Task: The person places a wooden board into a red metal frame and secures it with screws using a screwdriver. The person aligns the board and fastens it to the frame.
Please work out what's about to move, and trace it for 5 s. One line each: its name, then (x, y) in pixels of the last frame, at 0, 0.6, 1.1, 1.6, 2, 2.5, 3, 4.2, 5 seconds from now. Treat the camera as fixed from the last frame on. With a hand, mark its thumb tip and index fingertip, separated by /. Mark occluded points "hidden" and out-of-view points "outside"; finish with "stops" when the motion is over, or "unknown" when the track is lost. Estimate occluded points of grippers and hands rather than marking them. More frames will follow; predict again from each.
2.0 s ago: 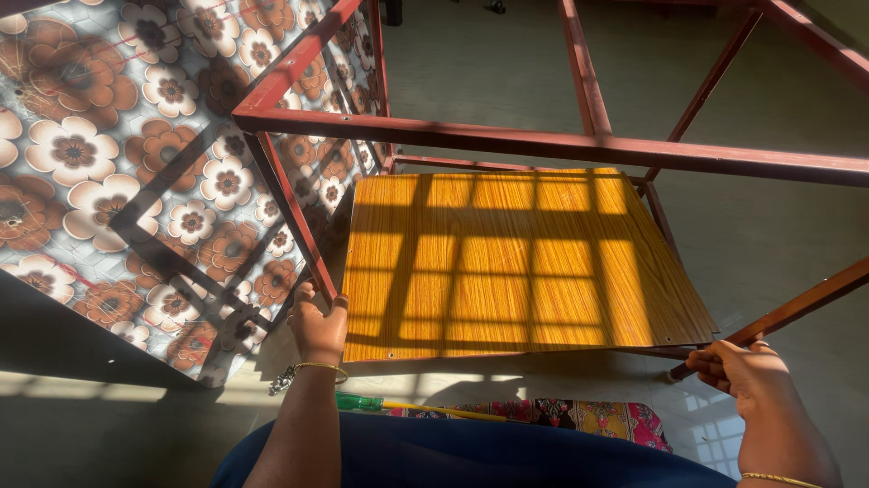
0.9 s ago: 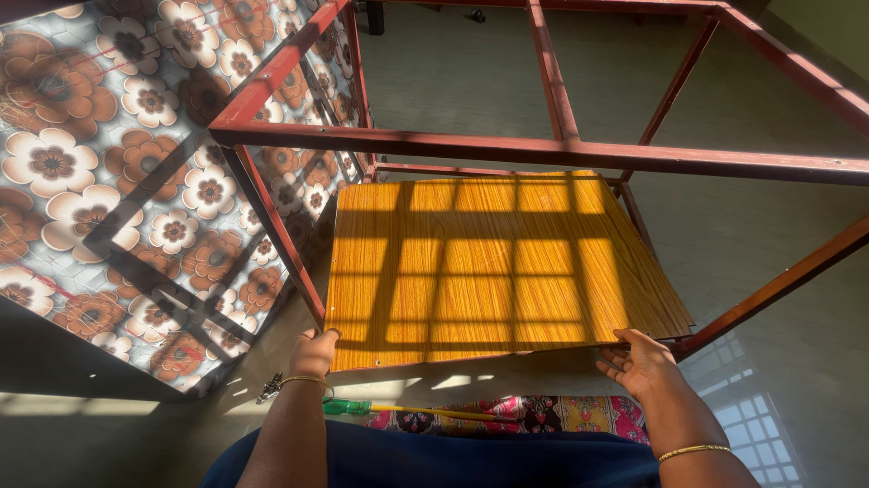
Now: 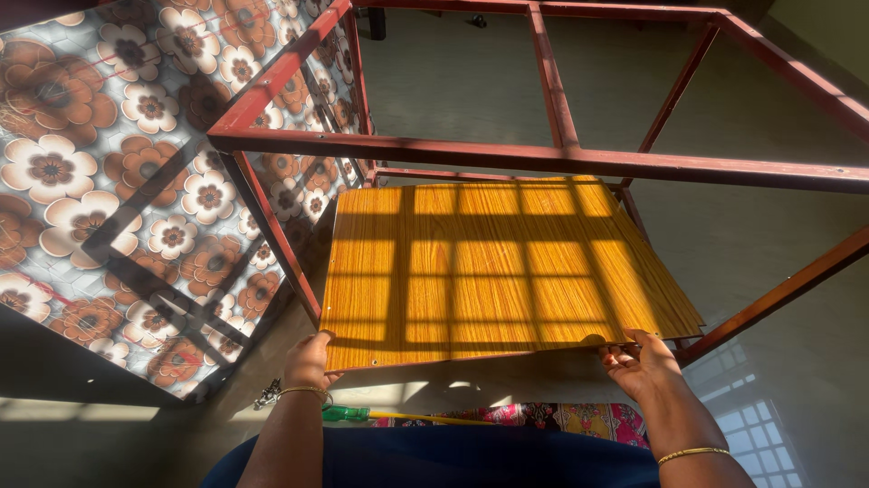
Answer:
yellow wood-grain board: (494, 268) (498, 264) (504, 261) (503, 257) (504, 256) (505, 252) (504, 249) (508, 247) (526, 235)
left hand: (330, 332)/(330, 335) (309, 317)/(314, 315) (324, 323)/(320, 309) (323, 317)/(319, 299) (323, 313)/(321, 301) (346, 309)/(342, 295) (360, 310)/(349, 295) (353, 295)/(341, 279) (333, 277)/(330, 270)
right hand: (632, 333)/(629, 341) (634, 308)/(634, 312) (633, 301)/(629, 300) (632, 301)/(629, 295) (632, 305)/(633, 297) (631, 304)/(632, 301) (642, 302)/(634, 302) (680, 287)/(675, 283) (699, 283)/(695, 277)

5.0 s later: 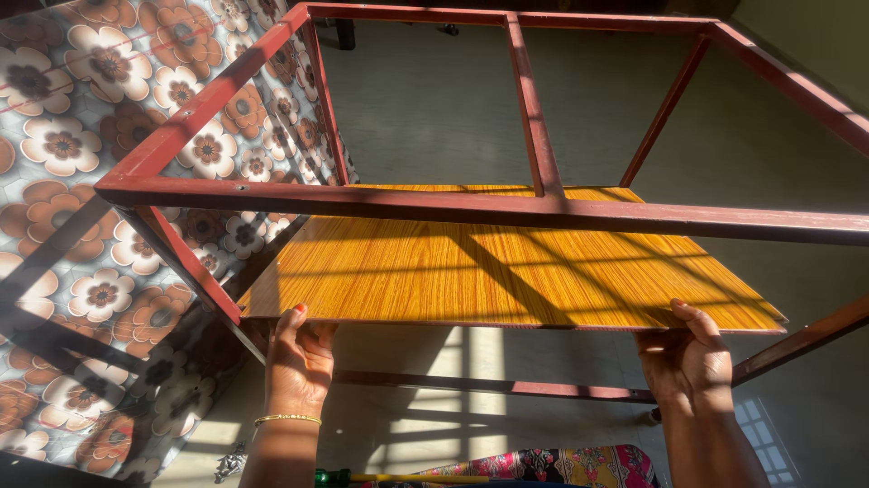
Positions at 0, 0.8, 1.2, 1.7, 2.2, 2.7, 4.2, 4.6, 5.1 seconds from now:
yellow wood-grain board: (502, 255) (494, 266) (493, 267) (494, 262) (491, 264) (488, 269) (488, 280) (483, 274) (478, 271)
left hand: (297, 309)/(294, 301) (311, 326)/(309, 316) (314, 328)/(311, 317) (313, 331)/(312, 316) (319, 331)/(319, 317) (318, 335)/(317, 322) (329, 342)/(328, 341) (329, 344)/(336, 353) (329, 343)/(333, 362)
right hand: (680, 299)/(676, 292) (660, 319)/(656, 294) (658, 322)/(650, 297) (654, 323)/(652, 299) (653, 323)/(650, 302) (650, 329)/(647, 313) (641, 348)/(630, 338) (628, 350)/(614, 360) (621, 359)/(609, 372)

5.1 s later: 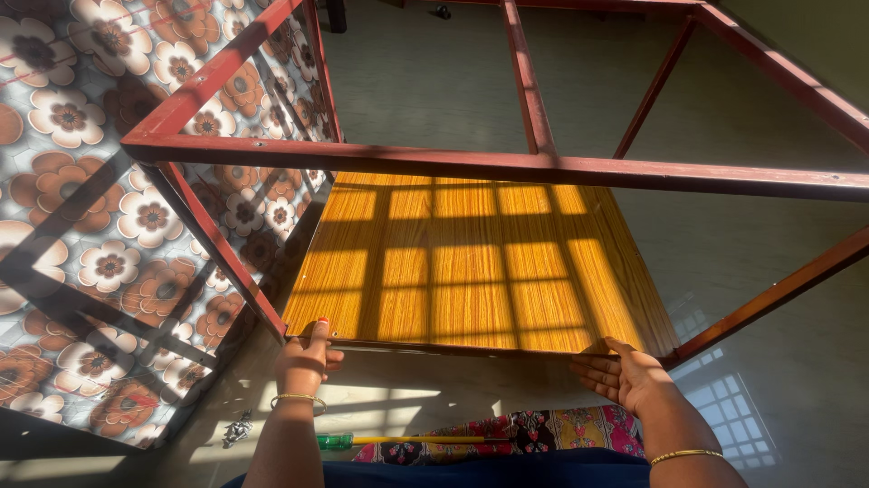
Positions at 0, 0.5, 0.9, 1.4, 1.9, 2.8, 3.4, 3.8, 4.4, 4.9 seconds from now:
yellow wood-grain board: (472, 252) (474, 251) (473, 251) (475, 254) (475, 253) (477, 251) (478, 251) (485, 253) (490, 256) (482, 262)
left hand: (324, 321)/(328, 339) (322, 324)/(329, 345) (320, 324)/(328, 347) (321, 323)/(329, 349) (318, 327)/(325, 351) (292, 322)/(266, 316) (294, 326)/(279, 312) (312, 327)/(298, 336) (338, 337)/(317, 339) (336, 341)/(328, 350)
right hand: (611, 339)/(599, 351) (608, 345)/(593, 355) (606, 345)/(596, 355) (607, 346)/(596, 358) (604, 346)/(594, 359) (618, 361)/(602, 374) (619, 352)/(608, 356) (624, 341)/(616, 345) (550, 335)/(550, 333) (463, 357)/(457, 326)

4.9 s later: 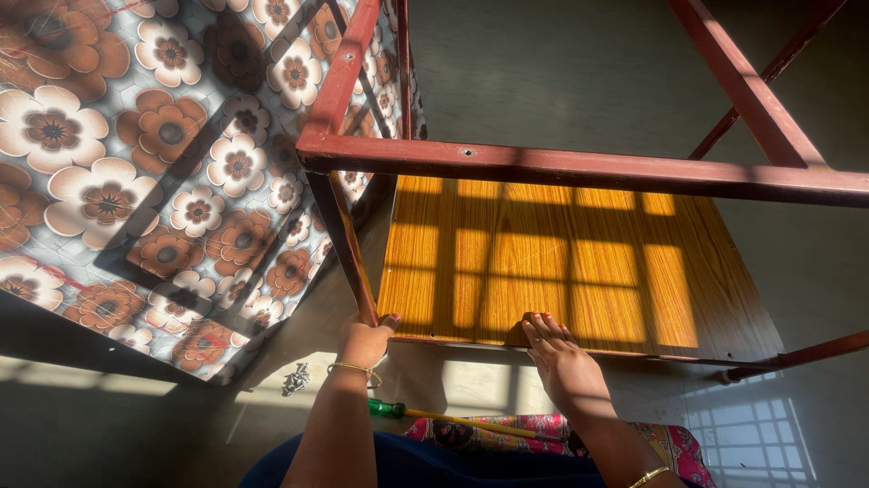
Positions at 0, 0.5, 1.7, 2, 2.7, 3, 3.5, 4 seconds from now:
left hand: (396, 316)/(386, 324) (380, 312)/(364, 306) (539, 330)/(505, 280) (538, 331)/(508, 284) (491, 350)/(511, 307) (447, 342)/(457, 329) (376, 300)/(349, 290) (381, 303)/(351, 283)
right hand: (530, 352)/(527, 319) (631, 341)/(628, 333) (722, 384)/(706, 357) (725, 370)/(709, 362) (616, 371)/(631, 322) (608, 364)/(616, 322) (648, 327)/(640, 321) (597, 353)/(584, 360)

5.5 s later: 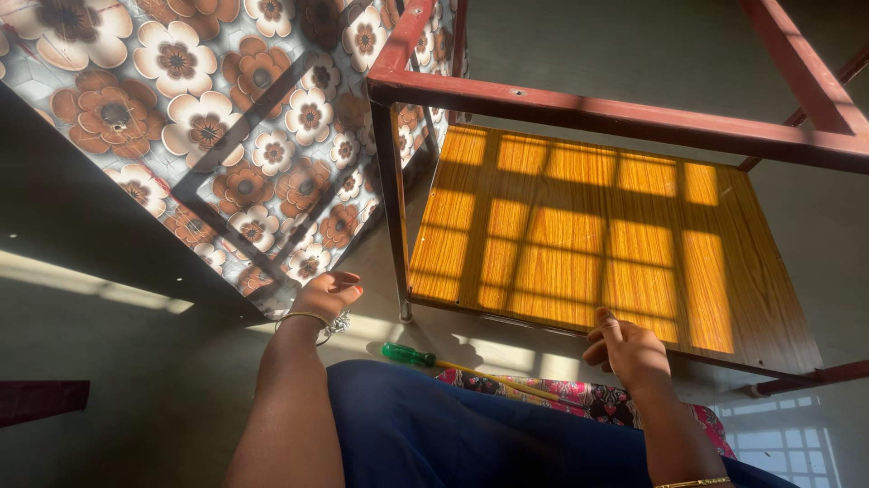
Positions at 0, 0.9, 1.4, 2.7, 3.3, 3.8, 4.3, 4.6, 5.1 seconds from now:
small metal screw: hidden hidden hidden (395, 315) (470, 294) (503, 307) (498, 307) stops
left hand: (359, 290)/(356, 283) (346, 328)/(348, 319) (347, 325)/(348, 321) (382, 312)/(384, 306) (465, 293)/(469, 284) (457, 292)/(470, 271) (441, 303)/(448, 270) (439, 308)/(445, 272) (440, 308)/(445, 280)
right hand: (600, 313)/(592, 338) (504, 253)/(483, 253) (505, 254)/(483, 257) (539, 279)/(514, 276) (491, 300)/(476, 292) (511, 311)/(506, 302) (496, 319)/(503, 302) (500, 331)/(494, 305) (503, 337)/(496, 311)

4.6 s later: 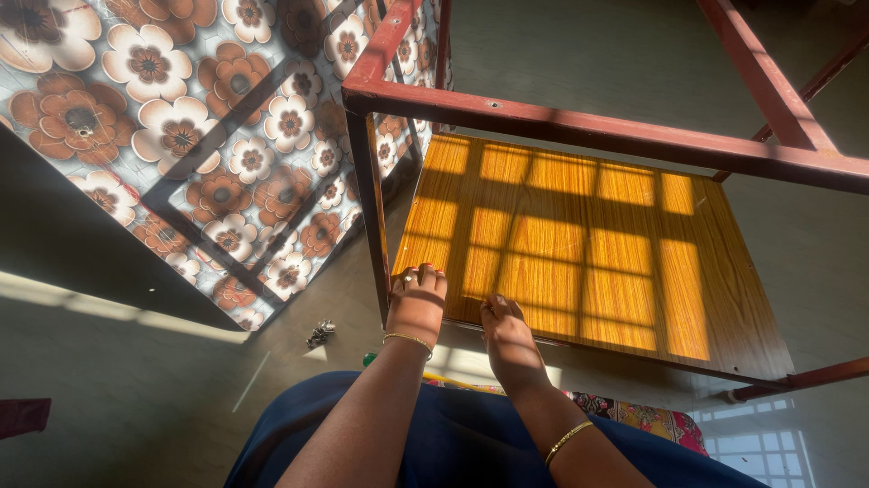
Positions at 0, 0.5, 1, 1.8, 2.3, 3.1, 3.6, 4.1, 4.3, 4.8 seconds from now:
small metal screw: (487, 302) (487, 308) (495, 316) hidden hidden hidden (510, 252) (503, 268) (502, 288) (474, 308)
left hand: (430, 306)/(436, 270) (431, 306)/(436, 278) (431, 311)/(440, 278) (446, 312)/(452, 266) (439, 295)/(452, 251) (441, 280)/(451, 244) (438, 263)/(447, 239) (438, 277)/(443, 263) (440, 300)/(445, 282) (440, 310)/(446, 294)
right hand: (490, 328)/(485, 303) (493, 334)/(486, 308) (496, 323)/(496, 311) (495, 365)/(476, 335) (485, 361)/(473, 341) (451, 349)/(444, 345) (515, 256)/(510, 257) (512, 285)/(506, 291) (515, 303)/(509, 305) (474, 311)/(472, 305)

